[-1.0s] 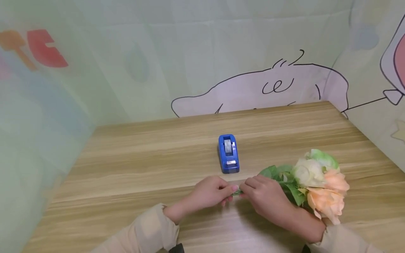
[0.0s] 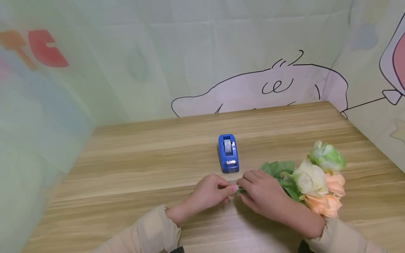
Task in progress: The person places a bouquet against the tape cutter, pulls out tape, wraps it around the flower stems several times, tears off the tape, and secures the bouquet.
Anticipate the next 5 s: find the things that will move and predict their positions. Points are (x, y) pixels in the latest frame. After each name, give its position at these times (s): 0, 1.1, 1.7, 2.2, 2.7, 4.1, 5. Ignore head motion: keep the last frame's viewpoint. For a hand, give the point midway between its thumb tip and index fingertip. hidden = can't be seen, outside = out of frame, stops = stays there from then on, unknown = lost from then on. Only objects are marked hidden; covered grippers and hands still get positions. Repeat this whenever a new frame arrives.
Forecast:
left hand: (228, 191) (227, 186) stops

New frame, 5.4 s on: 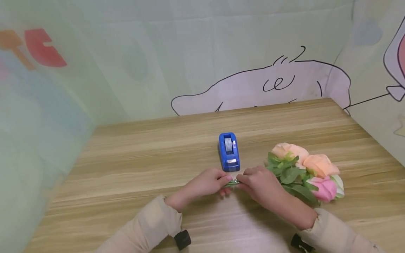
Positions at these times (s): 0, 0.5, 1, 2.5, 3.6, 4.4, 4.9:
bouquet of roses: (290, 176) (290, 174) (290, 171) (287, 170) stops

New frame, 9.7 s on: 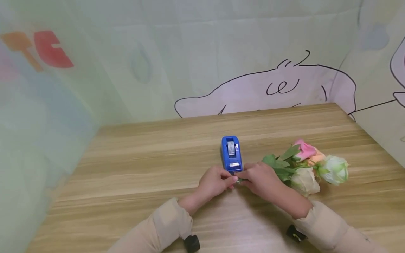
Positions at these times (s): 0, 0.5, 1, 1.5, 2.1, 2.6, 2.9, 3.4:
bouquet of roses: (289, 169) (289, 170) (288, 169) (290, 168) (289, 165) (285, 163) (283, 161) (273, 155)

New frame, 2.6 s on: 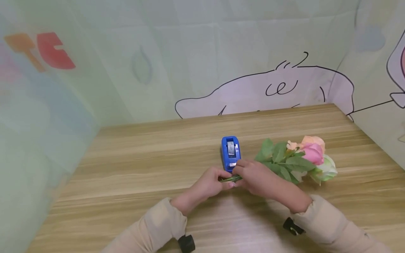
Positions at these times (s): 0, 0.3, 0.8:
bouquet of roses: (283, 162) (281, 160) (272, 154)

